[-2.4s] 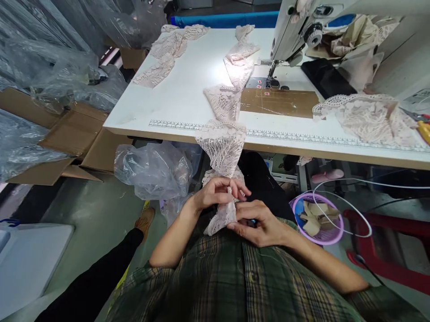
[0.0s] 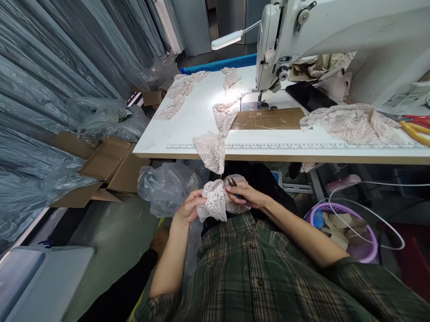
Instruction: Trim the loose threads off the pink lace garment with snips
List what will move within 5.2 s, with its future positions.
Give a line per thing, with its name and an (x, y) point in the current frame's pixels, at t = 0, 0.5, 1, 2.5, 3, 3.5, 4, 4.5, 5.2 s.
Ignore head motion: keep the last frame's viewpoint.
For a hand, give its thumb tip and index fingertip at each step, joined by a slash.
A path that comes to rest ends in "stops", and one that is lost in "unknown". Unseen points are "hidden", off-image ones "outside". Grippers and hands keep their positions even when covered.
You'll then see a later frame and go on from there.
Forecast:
blue-handled thread snips: (234, 184) (235, 181) (245, 194) (239, 190) (251, 181) (246, 200) (263, 176) (239, 164) (256, 217)
pink lace piece: hidden hidden hidden (221, 203) (201, 186) (223, 211) (231, 192) stops
pink lace piece: (215, 200) (219, 199) (229, 194) (232, 182) (232, 193) (229, 184) hidden hidden hidden
pink lace piece: (211, 151) (211, 151) (211, 151) (211, 151) (211, 151) (211, 151) (211, 151) (212, 152) (235, 220)
left hand: (207, 199)/(211, 201) (208, 193)/(216, 194) (225, 186)/(226, 176) (227, 190)/(229, 193) (211, 179)/(211, 175) (232, 215)/(233, 201) (215, 180)/(213, 178) (199, 167)/(207, 171) (235, 195)/(247, 191)
right hand: (227, 189)/(226, 197) (227, 186)/(232, 194) (234, 195)/(229, 196) (227, 199)/(230, 196) (244, 183)/(245, 180) (234, 209)/(244, 214) (252, 175)/(254, 172) (223, 165)/(227, 171) (243, 223)/(251, 229)

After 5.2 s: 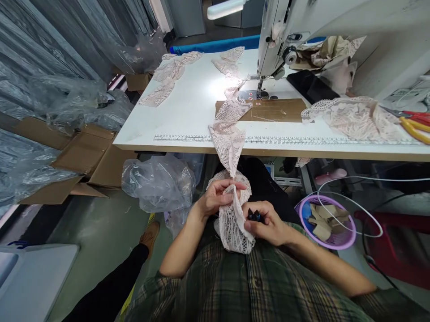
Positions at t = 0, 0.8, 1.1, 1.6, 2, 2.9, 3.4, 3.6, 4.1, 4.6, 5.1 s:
blue-handled thread snips: (255, 216) (232, 180) (232, 176) (249, 171) (248, 209) (234, 190) (242, 198) (254, 190) (229, 207) (252, 179) (264, 165)
pink lace piece: (234, 224) (221, 201) (221, 200) (229, 198) (228, 203) (225, 216) (215, 210) (212, 205) (213, 212) (226, 193) (232, 193)
pink lace piece: (228, 146) (228, 146) (228, 146) (233, 157) (232, 201) (230, 199) (230, 209) (231, 198) (228, 183) hidden hidden
pink lace piece: (232, 109) (232, 109) (232, 109) (232, 109) (232, 109) (232, 109) (232, 109) (232, 109) (232, 109) (232, 109) (240, 150)
left hand: (234, 194)/(244, 189) (229, 184)/(227, 186) (230, 183)/(227, 186) (241, 197)/(239, 204) (229, 189)/(238, 187) (228, 191)/(226, 194) (232, 198)/(230, 195) (225, 214)/(216, 214) (222, 196)/(220, 195) (218, 193)/(215, 190) (236, 160)/(239, 161)
right hand: (241, 224)/(249, 229) (233, 178)/(232, 189) (233, 177)/(236, 188) (238, 174)/(241, 175) (235, 214)/(228, 213) (235, 185)/(232, 195) (231, 206)/(236, 206) (242, 193)/(244, 201) (218, 222)/(213, 200) (240, 182)/(240, 184) (249, 164)/(248, 164)

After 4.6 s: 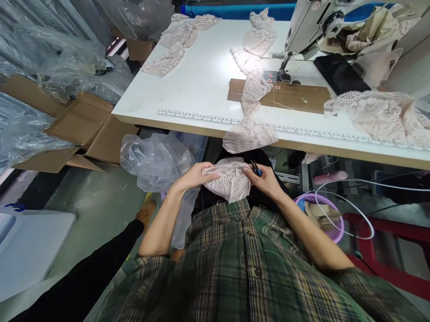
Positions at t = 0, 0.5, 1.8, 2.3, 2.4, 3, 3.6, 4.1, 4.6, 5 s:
blue-handled thread snips: (257, 170) (274, 156) (242, 189) (242, 188) (244, 189) (231, 175) (239, 168) (246, 161) (251, 185) (256, 180)
pink lace piece: (249, 135) (251, 137) (229, 195) (228, 194) (228, 194) (225, 195) (225, 191) (228, 178) hidden hidden
pink lace piece: (255, 92) (255, 92) (255, 92) (255, 92) (255, 92) (255, 92) (232, 160) (231, 157) (232, 178) (234, 179)
left hand: (220, 179)/(216, 177) (245, 146)/(246, 149) (227, 187)/(228, 179) (234, 190)/(235, 181) (234, 187)/(233, 183) (229, 183)/(228, 184) (226, 179)/(224, 183) (235, 177)/(232, 180) (240, 176)/(239, 177) (235, 174)/(235, 175)
right hand: (243, 172)/(242, 174) (259, 153)/(256, 153) (233, 193)/(236, 199) (234, 194)/(236, 190) (235, 193)/(236, 191) (229, 173)/(233, 186) (239, 172)/(234, 181) (233, 162)/(238, 159) (238, 187)/(236, 188) (239, 157)/(237, 171)

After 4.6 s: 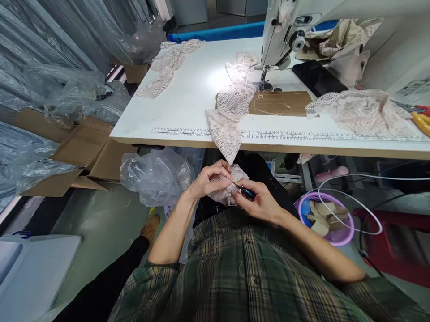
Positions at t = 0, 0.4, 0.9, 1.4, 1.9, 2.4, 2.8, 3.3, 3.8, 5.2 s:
blue-handled thread snips: (245, 191) (250, 186) (255, 179) (260, 173) (244, 174) (243, 211) (254, 177) (266, 168) (246, 153) (234, 181)
pink lace piece: hidden hidden hidden (211, 197) (169, 190) (223, 218) (226, 188) (229, 186) (229, 186) hidden
pink lace piece: (226, 186) (229, 187) (226, 190) (237, 185) (222, 187) (226, 185) hidden hidden hidden hidden
pink lace piece: (224, 134) (224, 134) (224, 134) (224, 134) (224, 134) (224, 134) (224, 134) (224, 134) (223, 136) (228, 188)
left hand: (233, 184)/(233, 185) (229, 182)/(230, 183) (229, 184)/(224, 189) (220, 194)/(216, 179) (174, 188)/(170, 182) (229, 230)/(233, 216) (216, 188)/(215, 177) (247, 201)/(246, 185) (221, 187)/(224, 179) (228, 185)/(227, 187)
right hand: (233, 194)/(232, 196) (230, 166)/(232, 179) (227, 176)/(235, 188) (247, 176)/(248, 185) (234, 175)/(229, 177) (234, 233)/(227, 223) (243, 185)/(240, 179) (254, 163)/(249, 163) (231, 153)/(234, 164) (232, 177)/(236, 189)

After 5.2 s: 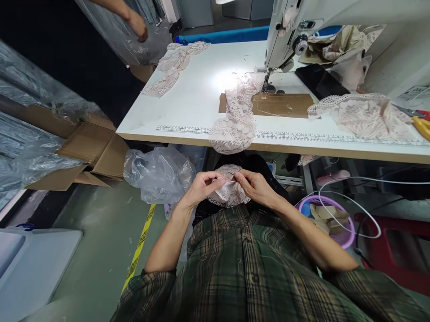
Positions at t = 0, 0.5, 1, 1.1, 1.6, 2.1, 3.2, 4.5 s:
blue-handled thread snips: (234, 179) (248, 171) (261, 163) (253, 163) (245, 158) (251, 160) (237, 163) (255, 178)
pink lace piece: (228, 186) (228, 185) (234, 191) (238, 204) (235, 208) (222, 198) hidden (199, 177)
pink lace piece: (232, 134) (232, 134) (227, 150) (220, 160) (228, 170) (236, 173) (230, 185) (229, 184)
left hand: (229, 182)/(228, 184) (224, 175)/(224, 178) (227, 165)/(225, 178) (229, 175)/(222, 192) (228, 179)/(226, 190) (219, 171)/(216, 172) (234, 167)/(235, 168) (209, 169)/(209, 166)
right hand: (233, 175)/(237, 187) (242, 172)/(238, 180) (253, 158)/(245, 161) (245, 158)/(238, 164) (234, 157)/(230, 164) (234, 164)/(236, 165) (239, 160)/(242, 174) (246, 179)/(248, 175)

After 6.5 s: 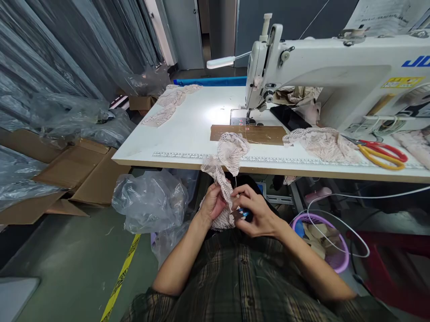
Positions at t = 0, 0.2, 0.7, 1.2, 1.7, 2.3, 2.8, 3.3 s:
blue-handled thread snips: (243, 213) (257, 188) (249, 194) (252, 188) (240, 187) (233, 193) (235, 184) (232, 191)
pink lace piece: (219, 178) (224, 188) (227, 203) (228, 204) (220, 210) (212, 212) (208, 210) (207, 212)
left hand: (228, 183)/(227, 182) (227, 185)/(227, 181) (215, 191)/(208, 184) (232, 199)/(226, 200) (230, 201)/(225, 205) (224, 200)/(223, 202) stops
right hand: (236, 214)/(233, 211) (245, 190)/(241, 186) (234, 197)/(239, 200) (241, 189)/(239, 195) (241, 189)/(236, 200) (233, 195)/(234, 206) (238, 181)/(235, 193) (236, 192)/(230, 204)

